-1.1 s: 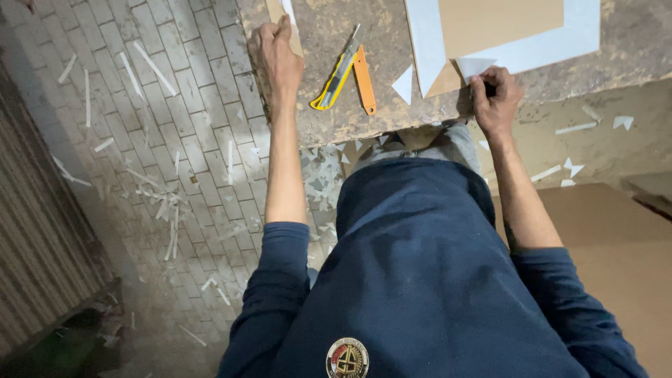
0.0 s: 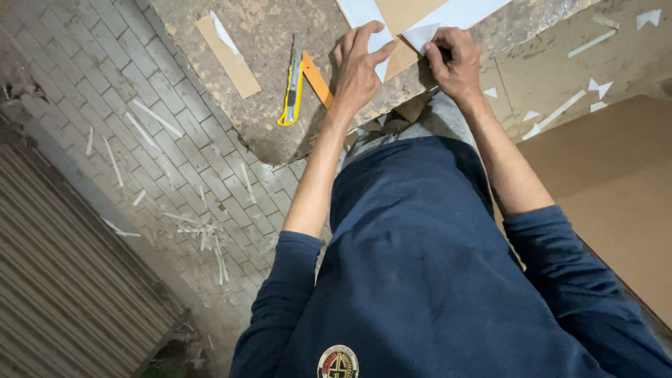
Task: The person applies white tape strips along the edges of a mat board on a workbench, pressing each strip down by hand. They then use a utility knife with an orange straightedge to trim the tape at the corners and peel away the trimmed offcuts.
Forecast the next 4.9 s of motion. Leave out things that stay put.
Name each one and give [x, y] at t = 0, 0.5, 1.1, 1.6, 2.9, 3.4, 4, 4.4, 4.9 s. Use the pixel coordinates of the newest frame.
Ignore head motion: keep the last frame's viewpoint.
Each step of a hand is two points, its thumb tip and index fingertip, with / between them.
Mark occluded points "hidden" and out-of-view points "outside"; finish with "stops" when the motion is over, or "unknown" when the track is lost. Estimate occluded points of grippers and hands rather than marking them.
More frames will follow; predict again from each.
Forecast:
orange flat straightedge tool: [316, 80] [316, 80] [316, 80] [316, 80] [316, 80] [316, 80] [316, 82] [300, 92] [358, 106]
white tape strip: [462, 14] [458, 16] [454, 18] [453, 18] [456, 17] [460, 13] [458, 15] [434, 38] [402, 85]
left hand: [369, 67]/[395, 47] [374, 69]/[399, 44] [372, 94]/[393, 75] [367, 103]/[391, 73] [365, 82]/[402, 38] [363, 100]/[407, 66] [334, 91]/[304, 72] [318, 105]/[295, 88] [372, 117]/[356, 100]
right hand: [427, 41]/[432, 38] [429, 42]/[434, 39] [430, 43]/[437, 41] [431, 42]/[438, 40] [432, 42]/[438, 38] [432, 42]/[439, 40] [414, 74]/[412, 60] [400, 106]/[391, 85] [406, 112]/[399, 100]

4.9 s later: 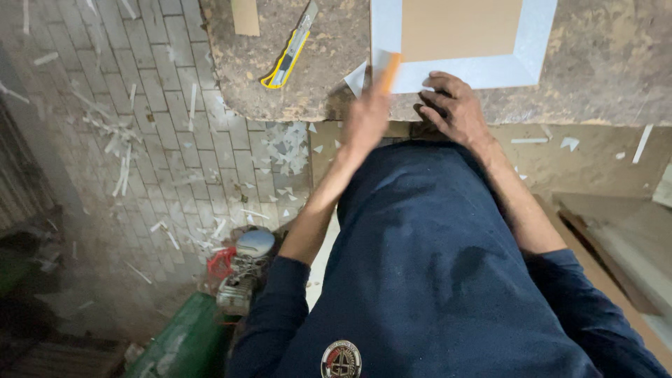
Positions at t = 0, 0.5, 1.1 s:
orange flat straightedge tool: [387, 78] [366, 81] [397, 84]
left hand: [386, 97]/[381, 72] [365, 101]/[359, 74] [386, 99]/[385, 69]
right hand: [423, 110]/[423, 95] [416, 116]/[414, 106] [414, 112]/[413, 101]

